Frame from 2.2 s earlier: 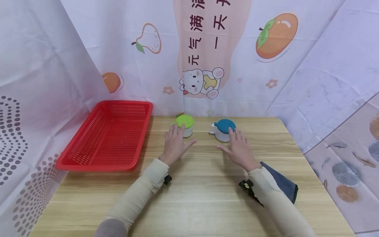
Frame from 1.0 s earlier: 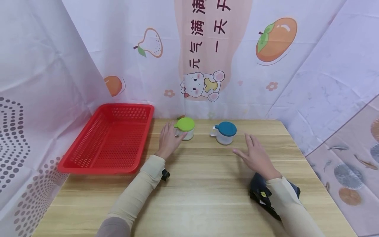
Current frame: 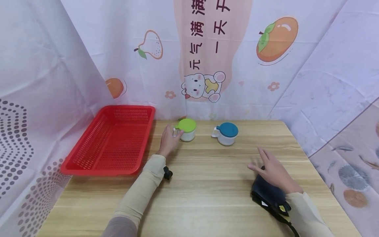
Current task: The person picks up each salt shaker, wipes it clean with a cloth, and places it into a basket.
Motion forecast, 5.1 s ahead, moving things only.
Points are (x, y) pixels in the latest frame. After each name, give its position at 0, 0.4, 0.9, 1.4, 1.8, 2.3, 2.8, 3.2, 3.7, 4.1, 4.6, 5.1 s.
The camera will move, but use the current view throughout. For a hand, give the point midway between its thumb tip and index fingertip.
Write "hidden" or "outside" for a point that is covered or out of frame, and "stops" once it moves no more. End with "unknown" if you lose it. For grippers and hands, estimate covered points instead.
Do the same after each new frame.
right hand: (255, 158) (259, 164) (263, 173) (266, 183) (266, 186) (266, 187) (269, 184) stops

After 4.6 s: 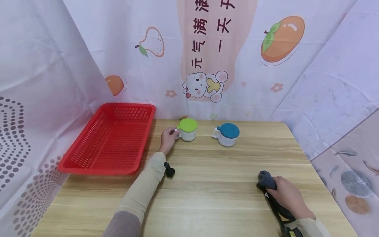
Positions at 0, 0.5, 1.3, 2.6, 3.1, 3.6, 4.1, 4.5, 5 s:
white salt shaker with green lid: (188, 129) (192, 131) (194, 134) (201, 145) (204, 149) stops
dark gray cloth: (271, 190) (271, 190) (266, 185) (249, 177) (243, 176) (240, 176) (239, 177) stops
left hand: (177, 129) (180, 131) (182, 133) (188, 145) (191, 150) (193, 152) stops
right hand: (270, 188) (270, 187) (262, 180) (243, 169) (236, 167) (235, 168) (234, 167) stops

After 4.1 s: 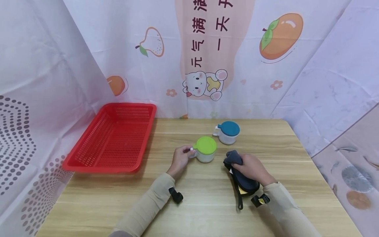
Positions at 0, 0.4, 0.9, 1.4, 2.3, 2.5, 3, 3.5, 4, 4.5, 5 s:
dark gray cloth: (239, 174) (239, 173) (237, 173) (229, 176) (212, 178) (212, 177) (220, 175) (220, 175) (210, 178) (206, 178) (214, 179)
right hand: (234, 165) (234, 164) (231, 164) (221, 168) (206, 171) (206, 170) (213, 167) (215, 168) (203, 171) (200, 170) (206, 169)

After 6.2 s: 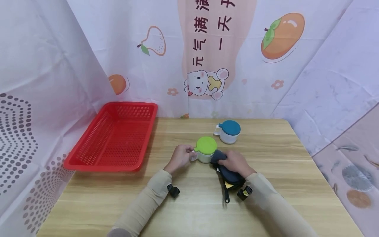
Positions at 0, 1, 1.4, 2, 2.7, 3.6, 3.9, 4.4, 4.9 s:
dark gray cloth: (227, 170) (230, 167) (230, 166) (228, 171) (221, 177) (219, 178) (223, 176) (229, 170) (230, 164)
right hand: (220, 163) (221, 157) (221, 155) (220, 163) (212, 170) (210, 170) (214, 168) (220, 164) (219, 157)

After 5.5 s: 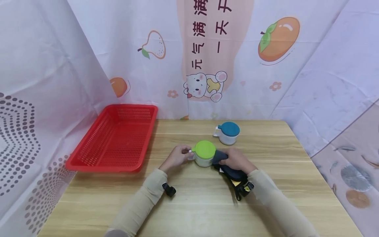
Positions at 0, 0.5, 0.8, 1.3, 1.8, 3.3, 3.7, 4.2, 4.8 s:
white salt shaker with green lid: (205, 153) (205, 153) (204, 153) (203, 152) (203, 153) (202, 156) (202, 156) (201, 158) (201, 162)
dark gray cloth: (229, 168) (226, 174) (223, 176) (219, 179) (223, 177) (228, 170) (228, 170) (228, 169) (226, 166)
right hand: (218, 161) (216, 166) (214, 169) (211, 172) (213, 171) (218, 167) (219, 167) (217, 166) (215, 164)

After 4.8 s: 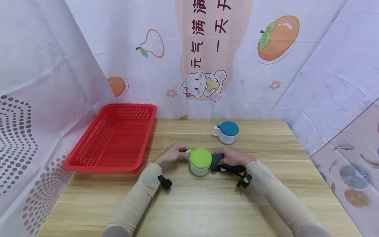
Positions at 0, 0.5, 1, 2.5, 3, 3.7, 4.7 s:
dark gray cloth: (225, 166) (219, 161) (211, 155) (203, 150) (208, 152) (218, 161) (216, 158)
right hand: (214, 164) (212, 161) (208, 155) (201, 153) (206, 156) (213, 164) (211, 160)

